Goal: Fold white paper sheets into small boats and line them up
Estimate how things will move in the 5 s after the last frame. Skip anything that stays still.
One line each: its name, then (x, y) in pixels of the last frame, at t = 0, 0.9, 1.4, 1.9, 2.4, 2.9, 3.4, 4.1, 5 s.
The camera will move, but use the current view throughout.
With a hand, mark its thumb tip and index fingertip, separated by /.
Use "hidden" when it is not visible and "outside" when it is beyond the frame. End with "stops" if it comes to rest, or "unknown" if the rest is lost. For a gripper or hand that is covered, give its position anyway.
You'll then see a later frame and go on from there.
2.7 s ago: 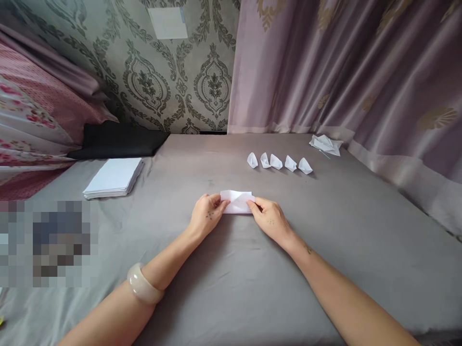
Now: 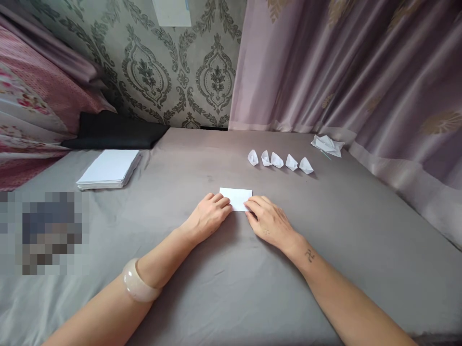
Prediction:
left hand: (228, 209)/(228, 213) (229, 207)/(230, 211) (233, 208)/(230, 212) (229, 209)/(229, 212) (231, 208)/(228, 212) (229, 208)/(231, 204) (222, 201)/(225, 199) (219, 214)/(230, 208) (233, 202)/(230, 205)
right hand: (250, 211)/(246, 211) (242, 211)/(237, 211) (244, 205)/(241, 211) (245, 203)/(246, 210) (248, 204)/(249, 211) (247, 205)/(249, 209) (246, 225)/(235, 220) (245, 201)/(241, 203) (245, 204)/(241, 208)

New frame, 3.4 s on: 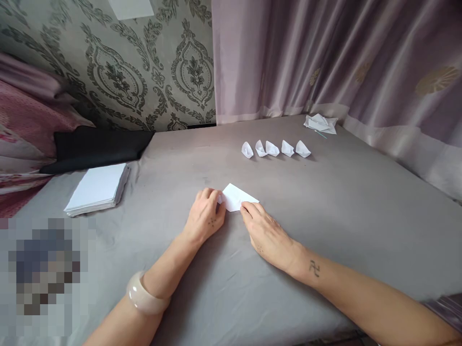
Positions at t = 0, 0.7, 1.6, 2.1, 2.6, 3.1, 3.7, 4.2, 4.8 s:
white paper sheet: (235, 198) (235, 196) (236, 191) (236, 192) (236, 192) (237, 191) (239, 191) (239, 191) (240, 188)
left hand: (222, 202)/(225, 199) (222, 216)/(231, 208) (234, 202)/(231, 205) (229, 196)/(226, 203) (230, 197)/(223, 205) (228, 204)/(241, 201) (238, 189)/(235, 195) (241, 190)/(236, 191) (241, 191)/(240, 195)
right hand: (252, 223)/(239, 219) (246, 198)/(242, 201) (246, 201)/(244, 206) (244, 197)/(246, 204) (244, 198)/(247, 205) (245, 199)/(244, 199) (243, 215)/(241, 203) (243, 216)/(241, 202) unknown

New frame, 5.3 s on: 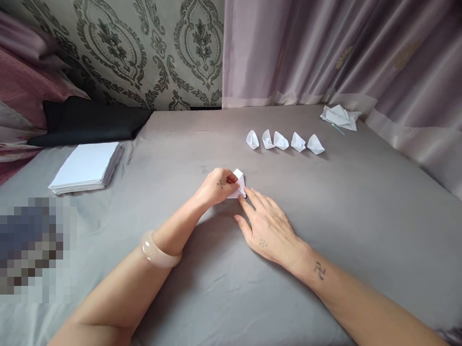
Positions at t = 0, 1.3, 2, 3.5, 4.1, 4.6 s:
white paper sheet: (238, 185) (238, 184) (233, 185) (234, 185) (235, 185) (249, 187)
left hand: (240, 186)/(238, 187) (234, 185)/(239, 182) (228, 208)/(241, 193) (227, 209)/(243, 201) (228, 207)/(241, 198) (231, 205)/(243, 201)
right hand: (239, 216)/(239, 197) (234, 220)/(238, 194) (257, 198)/(236, 188) (247, 191)/(238, 182) (246, 184)/(233, 176) (264, 199)/(258, 203)

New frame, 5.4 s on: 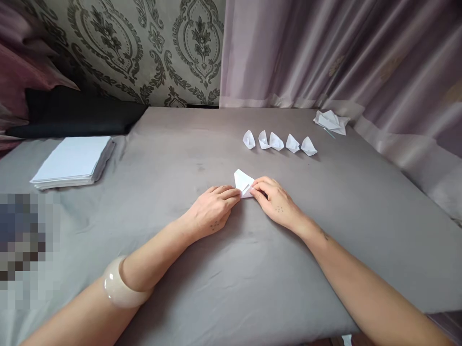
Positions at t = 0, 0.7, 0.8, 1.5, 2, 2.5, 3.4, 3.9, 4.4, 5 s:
left hand: (230, 204)/(243, 199) (232, 206)/(243, 202) (233, 207)/(241, 204) (233, 195)/(240, 199) (238, 181)/(242, 182) (245, 185)/(241, 187) (240, 192)/(240, 198) (247, 212)/(242, 207) (238, 190)/(248, 182) (240, 201)/(241, 203)
right hand: (253, 191)/(252, 197) (254, 189)/(256, 194) (255, 189)/(256, 194) (255, 188)/(255, 191) (254, 188)/(254, 192) (253, 188)/(254, 192) (253, 188)/(253, 191) (254, 188)/(252, 186) (248, 194)/(245, 183) (266, 195)/(248, 189)

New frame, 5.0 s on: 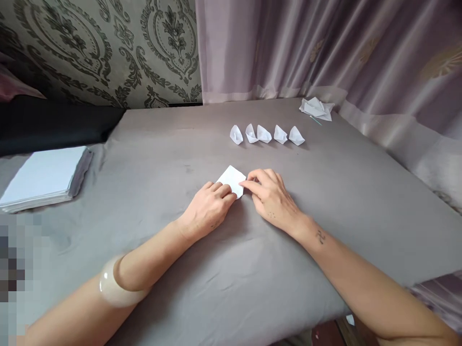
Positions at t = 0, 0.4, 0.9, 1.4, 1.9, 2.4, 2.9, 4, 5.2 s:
left hand: (231, 199)/(234, 201) (233, 194)/(229, 202) (230, 190)/(225, 197) (230, 190)/(224, 198) (226, 196)/(231, 200) (239, 214)/(235, 206) (239, 213)/(235, 207) (241, 214)/(236, 196) (240, 212)/(237, 193)
right hand: (258, 190)/(239, 186) (253, 200)/(238, 198) (252, 199)/(239, 196) (255, 204)/(238, 197) (255, 196)/(245, 191) (248, 205)/(235, 189) (249, 205)/(233, 192) (256, 204)/(235, 196) (237, 187)/(230, 177)

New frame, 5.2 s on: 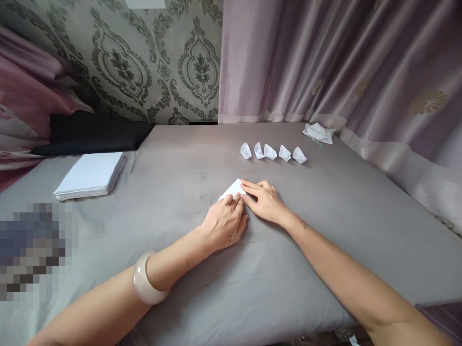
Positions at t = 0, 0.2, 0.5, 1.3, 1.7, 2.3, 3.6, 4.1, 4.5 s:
left hand: (247, 217)/(244, 200) (243, 217)/(242, 203) (223, 217)/(224, 206) (222, 196)/(224, 183) (231, 198)/(222, 187) (229, 197)/(221, 184) (225, 195)/(229, 199) (227, 214)/(232, 213) (234, 195)/(226, 205)
right hand: (244, 195)/(238, 186) (244, 196)/(238, 187) (244, 197)/(239, 188) (246, 194)/(245, 192) (239, 197)/(240, 197) (239, 199)/(240, 183) (250, 196)/(241, 198) (240, 206)/(233, 194) (248, 194)/(250, 200)

